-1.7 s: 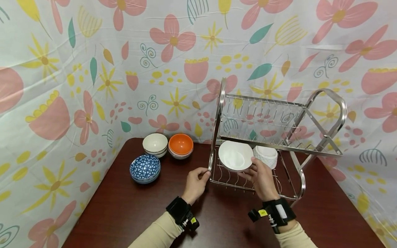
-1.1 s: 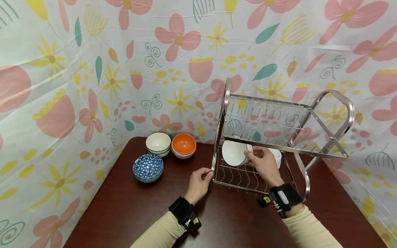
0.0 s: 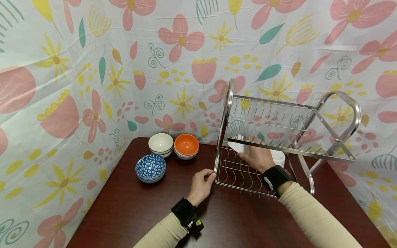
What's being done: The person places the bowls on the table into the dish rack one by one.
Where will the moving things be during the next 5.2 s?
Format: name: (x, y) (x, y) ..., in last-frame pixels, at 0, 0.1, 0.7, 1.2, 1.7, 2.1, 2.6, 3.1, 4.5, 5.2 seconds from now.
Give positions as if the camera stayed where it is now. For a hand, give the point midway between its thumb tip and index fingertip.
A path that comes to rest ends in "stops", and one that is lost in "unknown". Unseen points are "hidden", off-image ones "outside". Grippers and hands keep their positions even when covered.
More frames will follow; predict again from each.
smooth white bowl with dark rim: (237, 144) (236, 145) (233, 152) (232, 153) (232, 153) (232, 152) (232, 152) (231, 152) (238, 153) (238, 153)
right hand: (247, 146) (246, 147) (242, 154) (242, 154) (242, 154) (242, 155) (242, 155) (238, 153) (224, 163) (221, 167)

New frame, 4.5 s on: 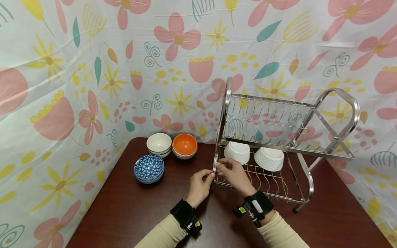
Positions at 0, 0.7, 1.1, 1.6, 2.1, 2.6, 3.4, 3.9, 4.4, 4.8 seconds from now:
left hand: (220, 174) (219, 176) (217, 176) (194, 172) (166, 166) (147, 165) (142, 172) (142, 168) (141, 167) (142, 164)

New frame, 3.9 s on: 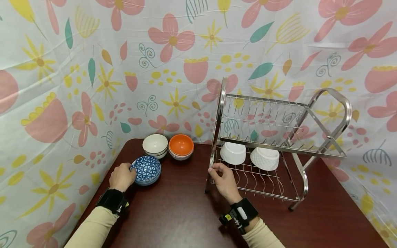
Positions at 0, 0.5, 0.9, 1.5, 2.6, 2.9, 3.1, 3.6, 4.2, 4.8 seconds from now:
blue and white patterned bowl: (146, 168) (145, 168) (145, 165) (160, 166) (186, 175) (188, 177) (190, 177) (192, 178) (204, 174) (220, 168)
left hand: (138, 170) (137, 169) (138, 165) (153, 164) (179, 168) (181, 170) (182, 170) (185, 171) (192, 171) (206, 175)
right hand: (215, 169) (215, 169) (215, 169) (217, 167) (213, 168) (210, 173) (210, 173) (211, 171) (223, 168) (240, 163)

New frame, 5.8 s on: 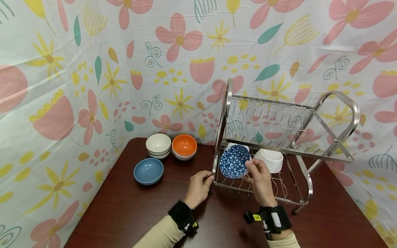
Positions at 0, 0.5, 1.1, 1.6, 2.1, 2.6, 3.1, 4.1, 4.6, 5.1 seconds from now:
blue and white patterned bowl: (235, 162) (236, 165) (234, 168) (231, 169) (232, 170) (232, 169) (232, 169) (231, 172) (235, 171) (235, 171)
right hand: (254, 161) (249, 163) (243, 168) (239, 169) (241, 170) (241, 170) (242, 169) (226, 166) (221, 164) (221, 164)

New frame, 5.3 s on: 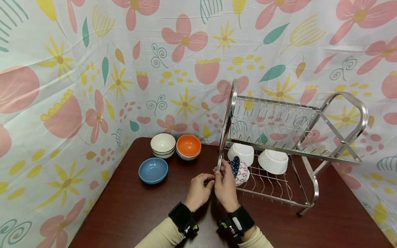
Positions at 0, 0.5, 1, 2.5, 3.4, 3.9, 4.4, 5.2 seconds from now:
plain blue bowl: (153, 171) (153, 171) (153, 171) (153, 171) (165, 171) (185, 176) (196, 178) (202, 175)
left hand: (221, 179) (217, 181) (198, 175) (148, 174) (160, 171) (178, 174) (189, 174) (195, 172)

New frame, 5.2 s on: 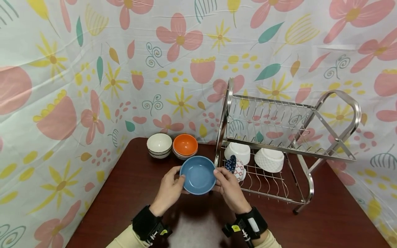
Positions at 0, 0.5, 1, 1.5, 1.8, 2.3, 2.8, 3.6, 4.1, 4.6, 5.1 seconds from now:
plain blue bowl: (198, 175) (213, 171) (230, 169) (246, 166) (257, 164) (258, 166) (248, 169) (245, 170) (245, 170) (245, 170) hidden
left hand: (191, 172) (198, 170) (219, 177) stops
right hand: (219, 171) (234, 167) (252, 166) (269, 164) (278, 164) (270, 165) (255, 168) (252, 168) (252, 168) (252, 166) (236, 164)

